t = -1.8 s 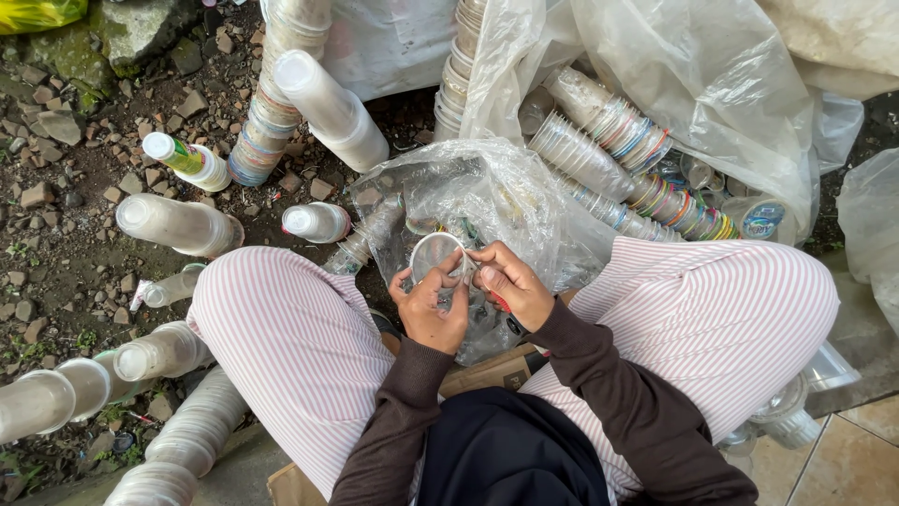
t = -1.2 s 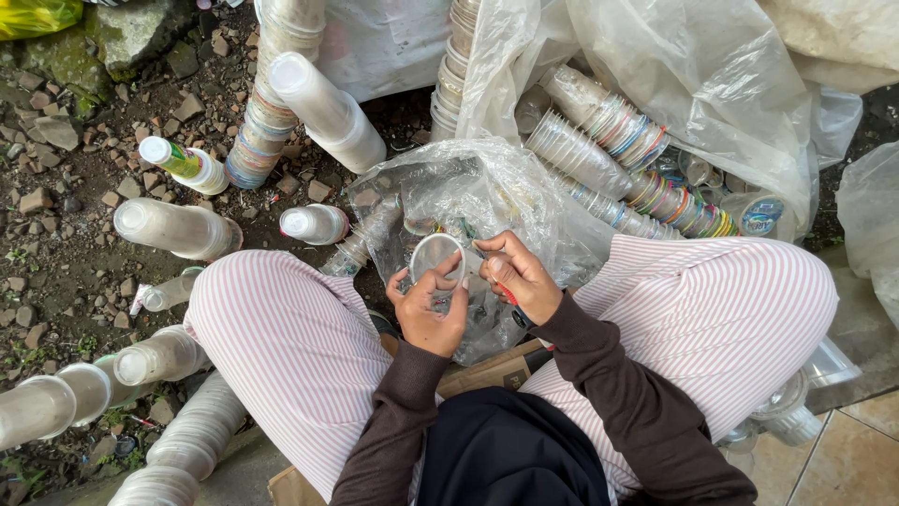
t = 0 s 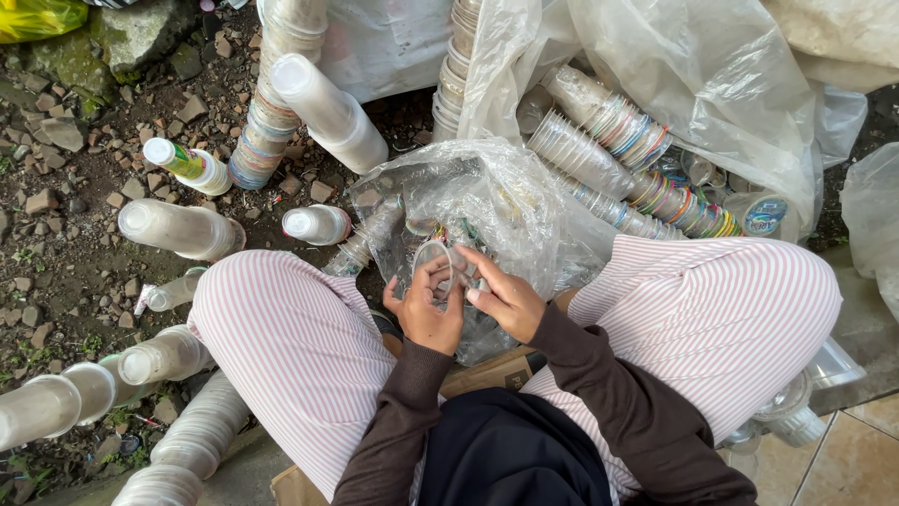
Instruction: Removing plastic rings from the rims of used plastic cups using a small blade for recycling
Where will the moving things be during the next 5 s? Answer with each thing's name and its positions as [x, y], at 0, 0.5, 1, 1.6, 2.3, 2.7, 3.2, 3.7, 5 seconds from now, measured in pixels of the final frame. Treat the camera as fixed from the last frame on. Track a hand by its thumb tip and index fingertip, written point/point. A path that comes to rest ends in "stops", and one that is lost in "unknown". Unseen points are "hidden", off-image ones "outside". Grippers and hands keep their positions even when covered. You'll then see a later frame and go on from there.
clear plastic cup: [437, 270] [432, 263] [436, 263] [440, 265] [448, 247] [465, 245] [456, 258] [422, 266] [431, 267]
utility knife with red and black handle: hidden [469, 278] [475, 279] [505, 308] [466, 279] [518, 291] [571, 302] [486, 281] [470, 283]
left hand: [460, 279]/[451, 262] [449, 277]/[456, 262] [450, 279]/[467, 271] [480, 287]/[470, 285] [458, 281]/[455, 289] [452, 277]/[428, 246] [450, 273]/[459, 261] [448, 271]/[446, 263] [448, 291]/[455, 288]
right hand: [474, 293]/[462, 251] [470, 292]/[463, 258] [474, 287]/[470, 262] [490, 261]/[477, 257] [470, 284]/[450, 257] [485, 253]/[497, 215] [478, 286]/[479, 249] [479, 286]/[469, 243] [471, 292]/[466, 252]

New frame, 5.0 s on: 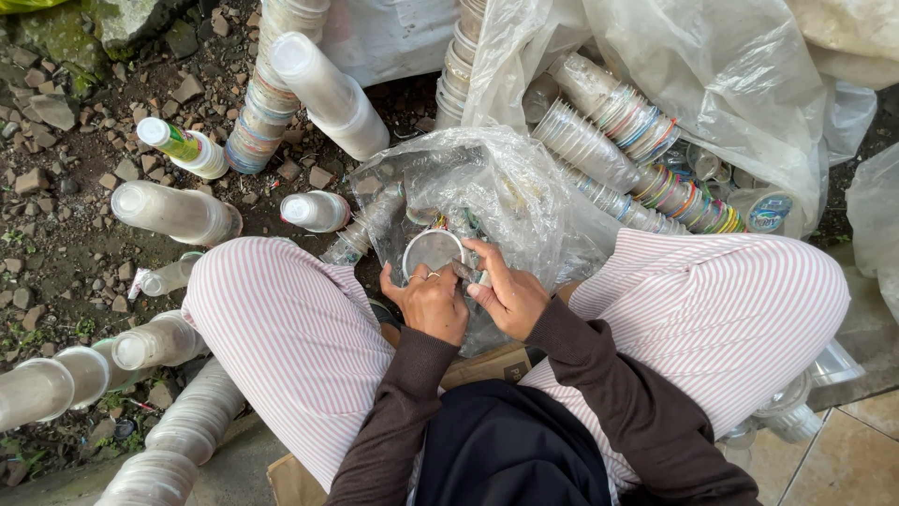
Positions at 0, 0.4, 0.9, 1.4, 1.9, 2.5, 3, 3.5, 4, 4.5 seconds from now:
clear plastic cup: [434, 259] [437, 259] [437, 255] [433, 256] [426, 255] [429, 256] [428, 258] [435, 257] [455, 262] [457, 261]
utility knife with red and black handle: [473, 275] [475, 276] [483, 273] hidden hidden [494, 302] [477, 276] [486, 274] [495, 272] [507, 264]
left hand: [450, 283]/[457, 281] [449, 281]/[458, 284] [444, 280]/[459, 271] [442, 272]/[456, 260] [441, 273]/[455, 265] [447, 274]/[456, 261] [446, 272]/[458, 256] [450, 267]/[453, 254] [448, 258]/[451, 265] [434, 259]/[399, 236]

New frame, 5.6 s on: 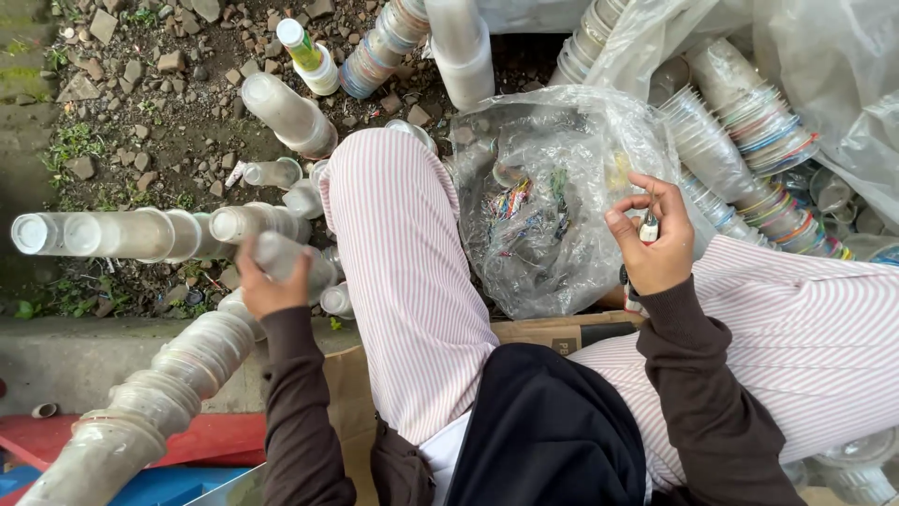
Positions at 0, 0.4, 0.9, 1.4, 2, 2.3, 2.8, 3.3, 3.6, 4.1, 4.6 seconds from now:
clear plastic cup: [291, 263] [319, 289] hidden hidden hidden hidden hidden hidden hidden hidden hidden
utility knife with red and black handle: [641, 260] [637, 240] [874, 139] [754, 185] [773, 210] [851, 125] [771, 166] [757, 186] [749, 182] [769, 169] [865, 29]
stack of cups with colorful rims: [749, 107] [749, 107] [749, 107] [749, 107] [785, 92] [793, 79] [761, 85] [749, 88] [753, 86] [761, 72] [798, 3]
left hand: [309, 246]/[255, 233] [335, 298]/[297, 286] [348, 287]/[313, 280] [336, 309]/[302, 303] [334, 199]/[307, 188] [387, 159]/[348, 125] [557, 227]/[545, 187] [563, 231]/[555, 192] [563, 230]/[555, 196] [563, 231]/[557, 201] [568, 228]/[564, 198]
right hand: [609, 210]/[635, 176] [608, 187]/[626, 158] outside [840, 107]/[844, 114] [827, 137]/[848, 143] [838, 116]/[866, 123] [824, 114]/[844, 105] [806, 119]/[835, 137] [807, 122]/[817, 136] [826, 88]/[844, 106] [841, 40]/[852, 29]

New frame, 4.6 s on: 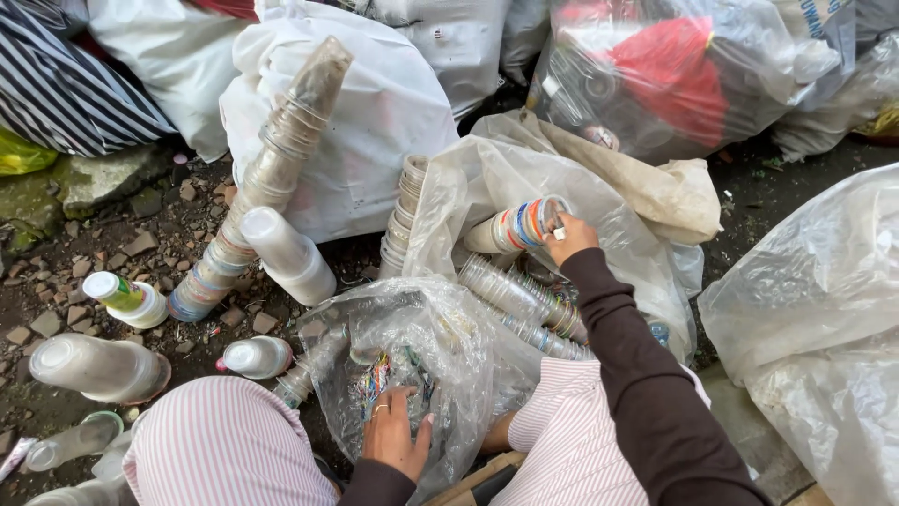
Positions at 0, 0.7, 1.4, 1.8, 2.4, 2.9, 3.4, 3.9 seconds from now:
utility knife with red and black handle: [559, 232] [557, 238] [641, 281] [562, 372] [508, 369] [509, 386] [500, 388] hidden
stack of cups with colorful rims: [515, 228] [507, 244] [562, 309] [493, 392] [489, 408] [514, 440] [513, 445] [561, 415]
plastic cups with blue and orange rims: hidden hidden [586, 273] [498, 369] [459, 371] [459, 403] [451, 405] [415, 358]
left hand: [423, 420]/[411, 391] [427, 421]/[418, 395] [471, 418]/[458, 385] [507, 419]/[455, 336] [465, 393]/[436, 348] [464, 427]/[439, 349] [463, 440]/[446, 370] [375, 375]/[364, 328]
right hand: [550, 238]/[553, 232] [551, 245]/[555, 228] [628, 285]/[616, 271] [538, 381]/[529, 378] [470, 433]/[465, 323] [485, 447]/[452, 378] [479, 452]/[467, 389] [533, 380]/[503, 339]

